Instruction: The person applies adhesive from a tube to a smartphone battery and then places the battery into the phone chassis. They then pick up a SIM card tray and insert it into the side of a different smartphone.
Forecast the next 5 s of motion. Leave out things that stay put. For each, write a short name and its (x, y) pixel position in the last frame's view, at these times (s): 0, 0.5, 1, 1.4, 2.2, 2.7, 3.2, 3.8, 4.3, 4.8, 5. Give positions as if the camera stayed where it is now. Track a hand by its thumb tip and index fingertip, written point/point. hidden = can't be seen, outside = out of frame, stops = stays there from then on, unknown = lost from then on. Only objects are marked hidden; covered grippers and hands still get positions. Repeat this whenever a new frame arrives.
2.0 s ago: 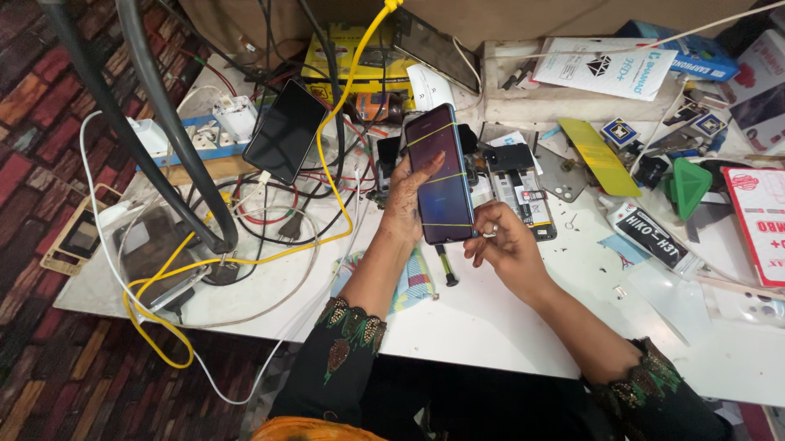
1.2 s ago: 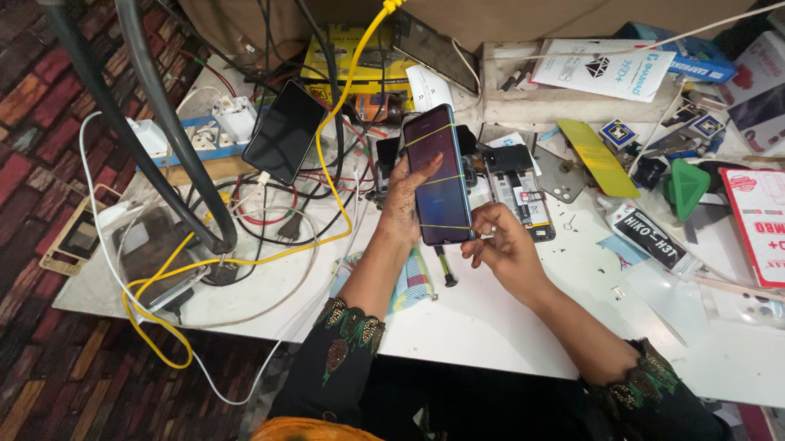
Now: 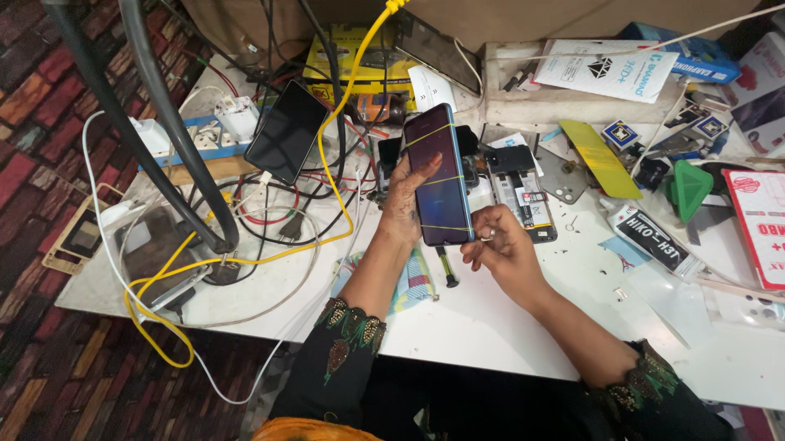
blue smartphone wrapped with yellow rubber bands: (438, 175) (437, 175) (437, 176) (436, 176) (444, 181) (463, 193) (502, 188) stops
left hand: (436, 161)/(437, 146) (434, 161)/(435, 144) (439, 161)/(439, 148) (434, 162)/(434, 145) (444, 167)/(445, 154) (469, 178)/(463, 162) (441, 158)/(449, 166) (447, 158)/(452, 171) (441, 156)/(440, 188) (447, 160)/(441, 156) (442, 163)/(436, 153)
right hand: (471, 246)/(478, 226) (470, 248)/(479, 236) (471, 249)/(475, 230) (471, 242)/(487, 219) (522, 208)/(516, 232) (507, 202)/(488, 180) (547, 190)/(516, 176) (569, 186)/(526, 168) stops

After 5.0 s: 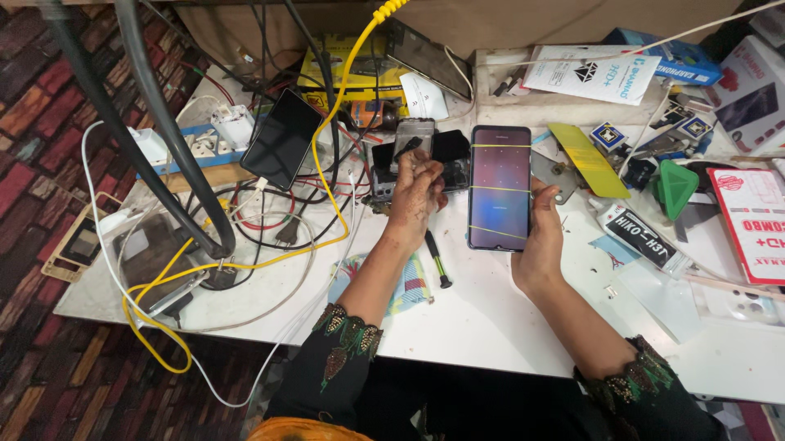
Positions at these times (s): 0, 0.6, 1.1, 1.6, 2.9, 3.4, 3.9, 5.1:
left hand: (435, 168)/(429, 159) (438, 167)/(424, 144) (435, 164)/(425, 142) (441, 165)/(433, 145) (433, 163)/(419, 139) (438, 169)/(430, 147) (441, 166)/(427, 139) (444, 171)/(443, 180)

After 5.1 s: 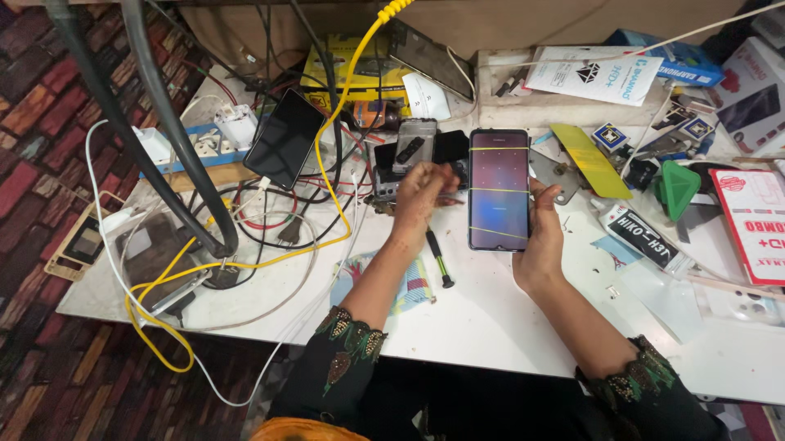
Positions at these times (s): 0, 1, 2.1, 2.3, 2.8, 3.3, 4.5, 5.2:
blue smartphone wrapped with yellow rubber bands: (498, 190) (470, 188) (461, 185) stops
SIM card tray with red and white card: hidden (526, 200) (528, 201) (527, 200) (525, 198) (525, 199) (499, 215) (500, 216)
left hand: (447, 171)/(446, 180) (462, 176)/(468, 177) (447, 174)/(454, 170) stops
right hand: (560, 187)/(511, 176) (607, 200)/(598, 186) (540, 214)/(540, 191) (539, 211)/(537, 188) (538, 208)/(529, 190) (538, 209)/(531, 191) (513, 227)/(503, 210) (510, 227)/(504, 210)

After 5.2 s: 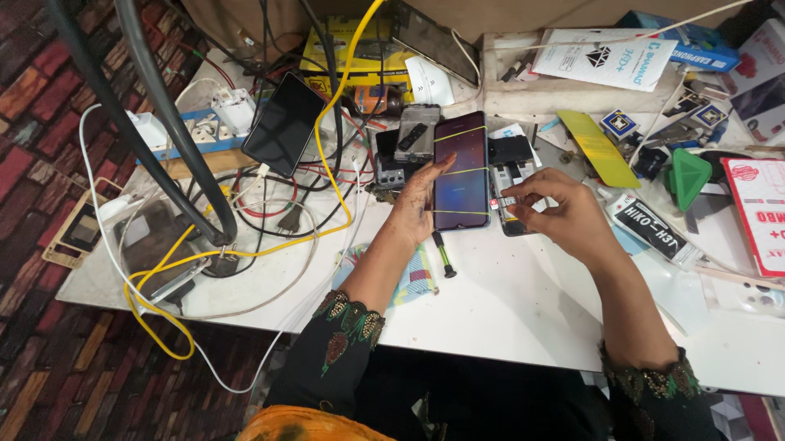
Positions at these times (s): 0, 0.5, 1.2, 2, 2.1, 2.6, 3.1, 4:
right hand: (514, 214)/(507, 197) (514, 214)/(508, 197) (516, 219)/(505, 202) (508, 221)/(503, 205) (509, 222)/(503, 205) (501, 224)/(497, 204) (540, 195)/(515, 202) (535, 203)/(507, 205)

